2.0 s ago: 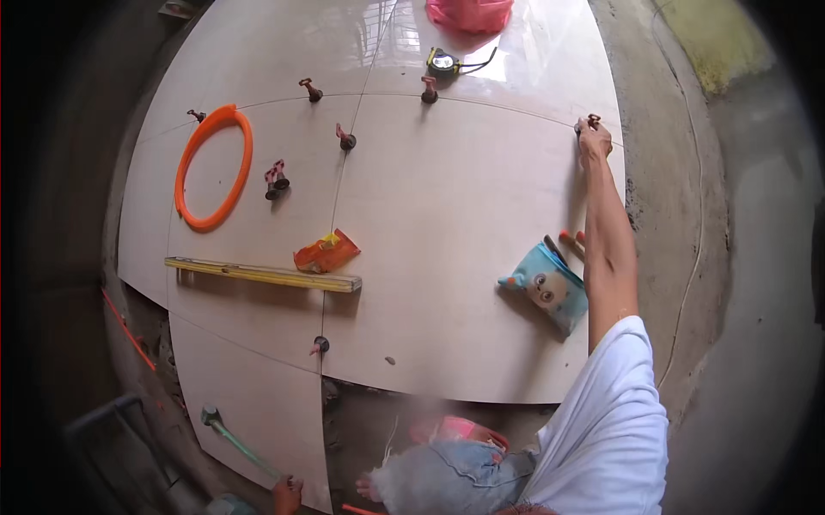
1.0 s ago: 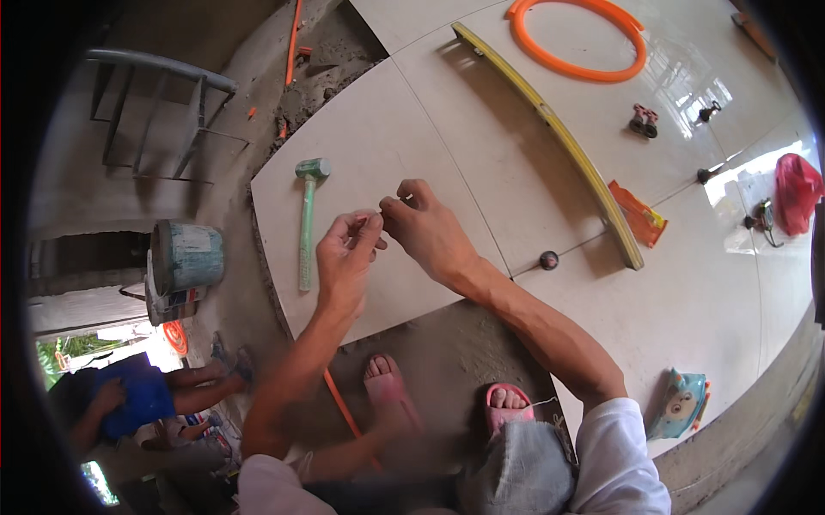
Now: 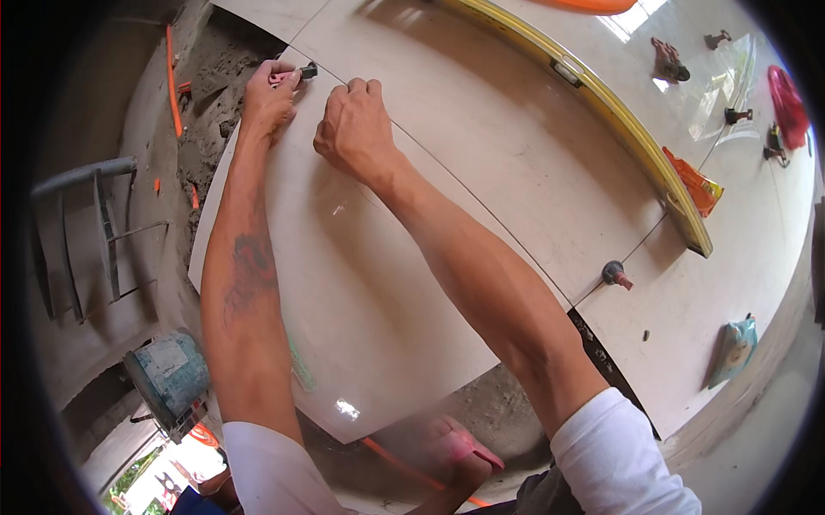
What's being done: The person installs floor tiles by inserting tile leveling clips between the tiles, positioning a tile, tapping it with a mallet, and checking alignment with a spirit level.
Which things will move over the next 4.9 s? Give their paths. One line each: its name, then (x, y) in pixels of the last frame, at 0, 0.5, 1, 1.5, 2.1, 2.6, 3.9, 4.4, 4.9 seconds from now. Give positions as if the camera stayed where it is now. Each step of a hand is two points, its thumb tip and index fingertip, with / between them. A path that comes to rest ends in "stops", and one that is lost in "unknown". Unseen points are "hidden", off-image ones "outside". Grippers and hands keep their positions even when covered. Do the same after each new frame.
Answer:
red and black tile leveling clip: (300, 73) (307, 59) (289, 62) (299, 57) (304, 58) (312, 58) (309, 59) (291, 63) (307, 60)
left hand: (299, 68)/(292, 67) (302, 53)/(300, 49) (284, 57)/(283, 55) (295, 48)/(293, 47) (298, 52)/(292, 50) (303, 52)/(302, 48) (310, 57)/(309, 54) (292, 59)/(291, 59) (304, 59)/(301, 60)
right hand: (326, 133)/(338, 113) (332, 124)/(346, 117) (324, 129)/(334, 117) (325, 128)/(331, 119) (326, 134)/(336, 121) (340, 126)/(347, 116) (311, 99)/(317, 89) (307, 104)/(319, 98) (308, 106)/(318, 100)

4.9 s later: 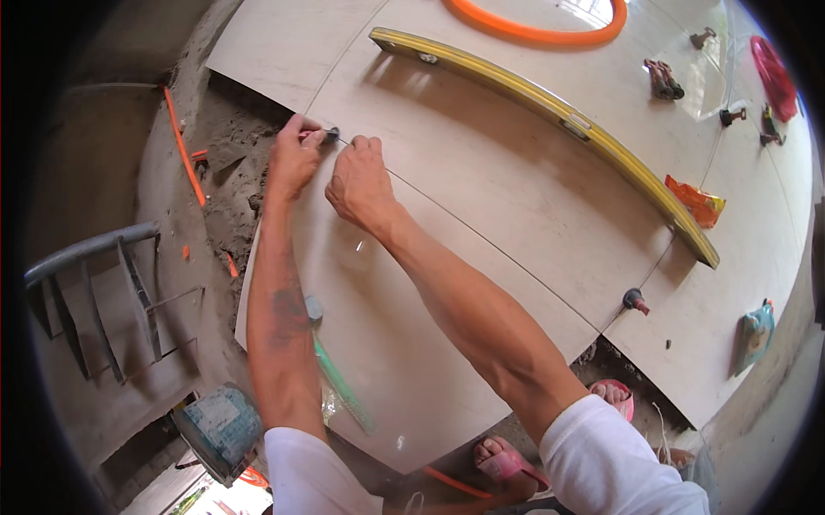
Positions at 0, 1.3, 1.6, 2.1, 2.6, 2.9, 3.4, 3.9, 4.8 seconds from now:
red and black tile leveling clip: (767, 139) (767, 139) (762, 139) (751, 129) (735, 218) (547, 422) (501, 446) (505, 431) (515, 317)
left hand: (321, 130)/(318, 131) (364, 387)/(351, 354) (336, 435)/(316, 407) (364, 473)/(340, 452) (428, 401)/(408, 372) (555, 397)/(529, 370) (497, 448)/(481, 436) (502, 435)/(484, 427) (513, 321)/(502, 313)
right hand: (336, 179)/(344, 172) (740, 98)/(743, 95) (750, 128)/(758, 130) (751, 119)/(749, 112) (731, 216)/(726, 187) (552, 395)/(560, 386) (528, 443)/(499, 414) (529, 400)/(520, 405) (550, 367)/(557, 341)

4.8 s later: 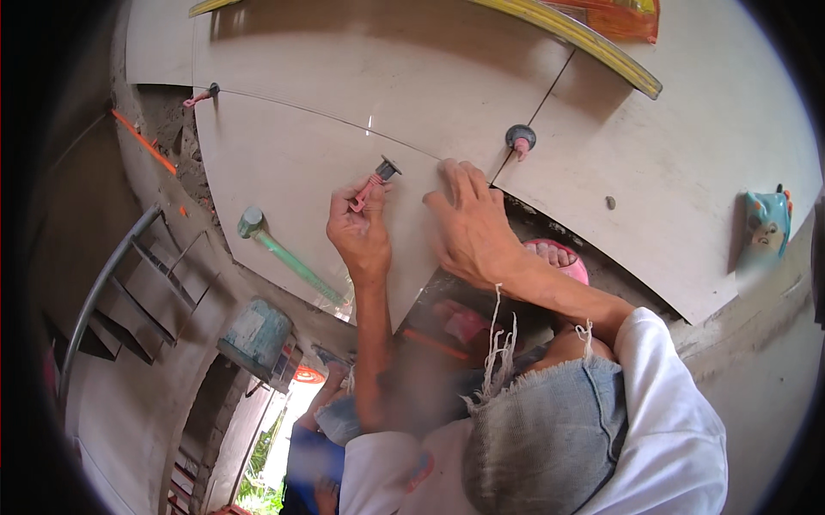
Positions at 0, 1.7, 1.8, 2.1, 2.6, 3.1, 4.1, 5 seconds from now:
red and black tile leveling clip: (375, 182) (408, 155) stops
green rubber mallet: (284, 254) (284, 254) (284, 254) (284, 254) (284, 254) (276, 239) (293, 252) (344, 309)
left hand: (378, 185)/(370, 178) (398, 181)/(378, 147) (392, 190)/(367, 151) (335, 272)/(318, 244) (336, 266)/(302, 267) (307, 255)/(287, 258) (325, 270)/(317, 272) (369, 320)/(373, 315)
right hand: (433, 228)/(439, 199) (454, 204)/(454, 186) (458, 204)/(455, 183) (459, 264)/(435, 221) (457, 228)/(441, 178) (463, 211)/(458, 155) (468, 167)/(410, 72) (469, 155)/(408, 70)

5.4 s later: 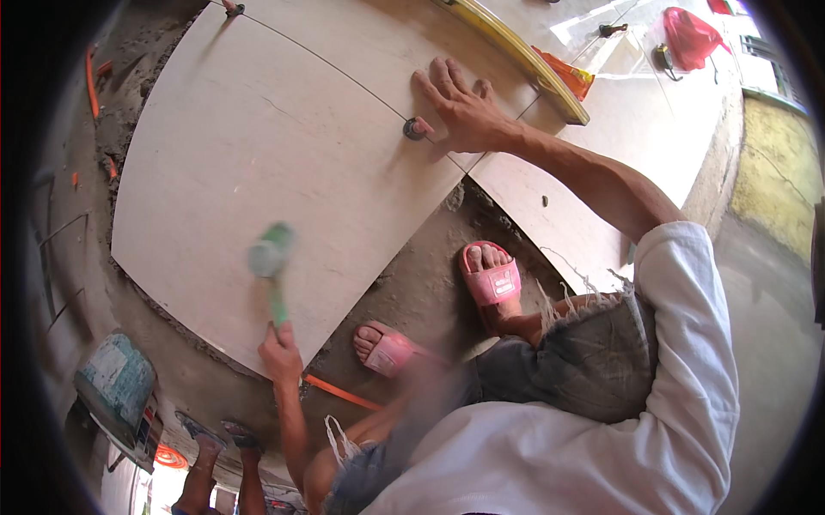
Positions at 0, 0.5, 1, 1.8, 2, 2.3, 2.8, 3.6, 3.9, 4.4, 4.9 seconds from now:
green rubber mallet: (276, 286) (265, 296) (287, 255) (284, 255) (288, 253) (290, 258) (285, 257) (277, 257) (278, 255) (275, 254) (275, 237)
left hand: (283, 328)/(286, 336) (286, 324)/(296, 331) (295, 293)/(293, 303) (303, 287)/(293, 302) (307, 286)/(296, 303) (312, 289)/(300, 306) (317, 289)/(302, 305) (315, 291)/(297, 308) (314, 292)/(300, 309) (312, 291)/(298, 308) (307, 272)/(302, 292)
right hand: (438, 158)/(421, 74) (439, 157)/(423, 74) (439, 160)/(423, 74) (454, 154)/(424, 78) (437, 101)/(412, 47) (278, 74)/(278, 26) (262, 40)/(261, 10) outside outside (244, 2)/outside outside

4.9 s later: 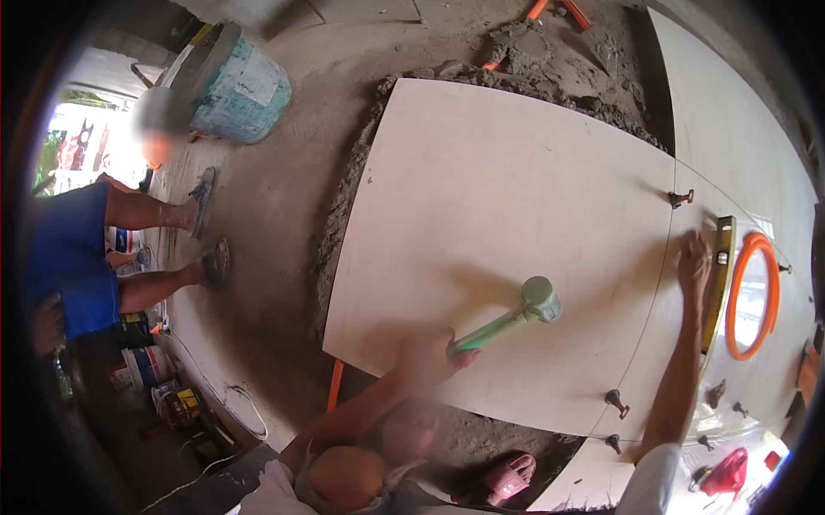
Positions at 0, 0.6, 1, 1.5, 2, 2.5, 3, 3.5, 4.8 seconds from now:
green rubber mallet: (505, 323) (506, 298) (579, 309) (562, 320) stops
yellow spirit level: (717, 294) (699, 362) (733, 322) (549, 176) (539, 163) (525, 174) (461, 159) hidden (550, 193)
left hand: (473, 354)/(444, 348) (474, 338)/(469, 313) (490, 365)/(498, 334) (359, 434)/(343, 411) (378, 438)/(359, 421) (397, 423)/(377, 404) (385, 425)/(380, 409) (394, 431)/(375, 411) (384, 430)/(377, 409)
right hand: (684, 238)/(688, 233) (700, 358)/(714, 353) (718, 370)/(724, 372) (572, 204)/(576, 182) (569, 188)/(569, 170) (541, 187)/(544, 174) (536, 190)/(538, 159) (569, 203)/(568, 167) (524, 195)/(526, 177)

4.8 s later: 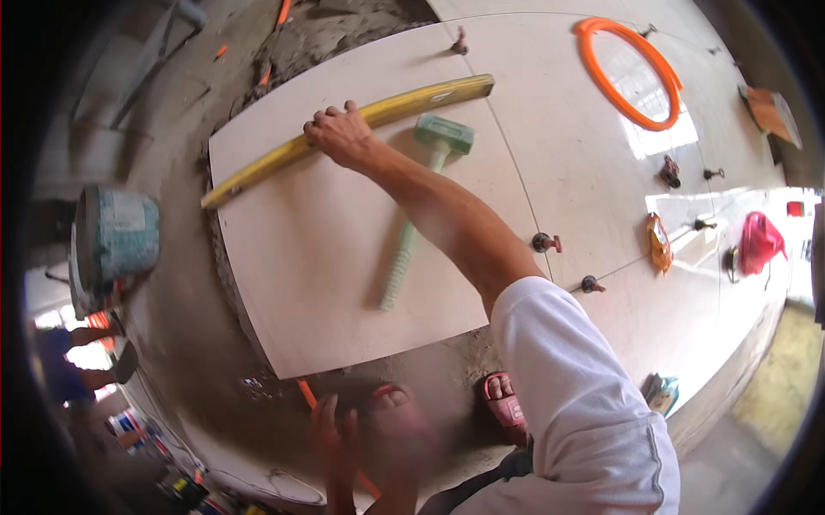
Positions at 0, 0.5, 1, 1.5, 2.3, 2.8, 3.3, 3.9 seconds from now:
green rubber mallet: (423, 187) (423, 187) (407, 234) (397, 251) (232, 211) (214, 182) (227, 205) (223, 201)
yellow spirit level: (338, 129) (642, 121) (610, 139) (600, 126) stops
left hand: (353, 412)/(338, 397) (388, 305)/(357, 271) (399, 304)/(388, 295) (404, 303)/(407, 303) (249, 238)/(256, 254) (233, 213)/(246, 228) (246, 249)/(251, 264) (230, 228)/(242, 249)
right hand: (320, 147)/(315, 134) (631, 116)/(633, 97) (595, 112)/(609, 113) (579, 107)/(591, 92) (305, 211)/(278, 170) (304, 213)/(278, 170) (309, 208)/(285, 169) (299, 205)/(284, 171)

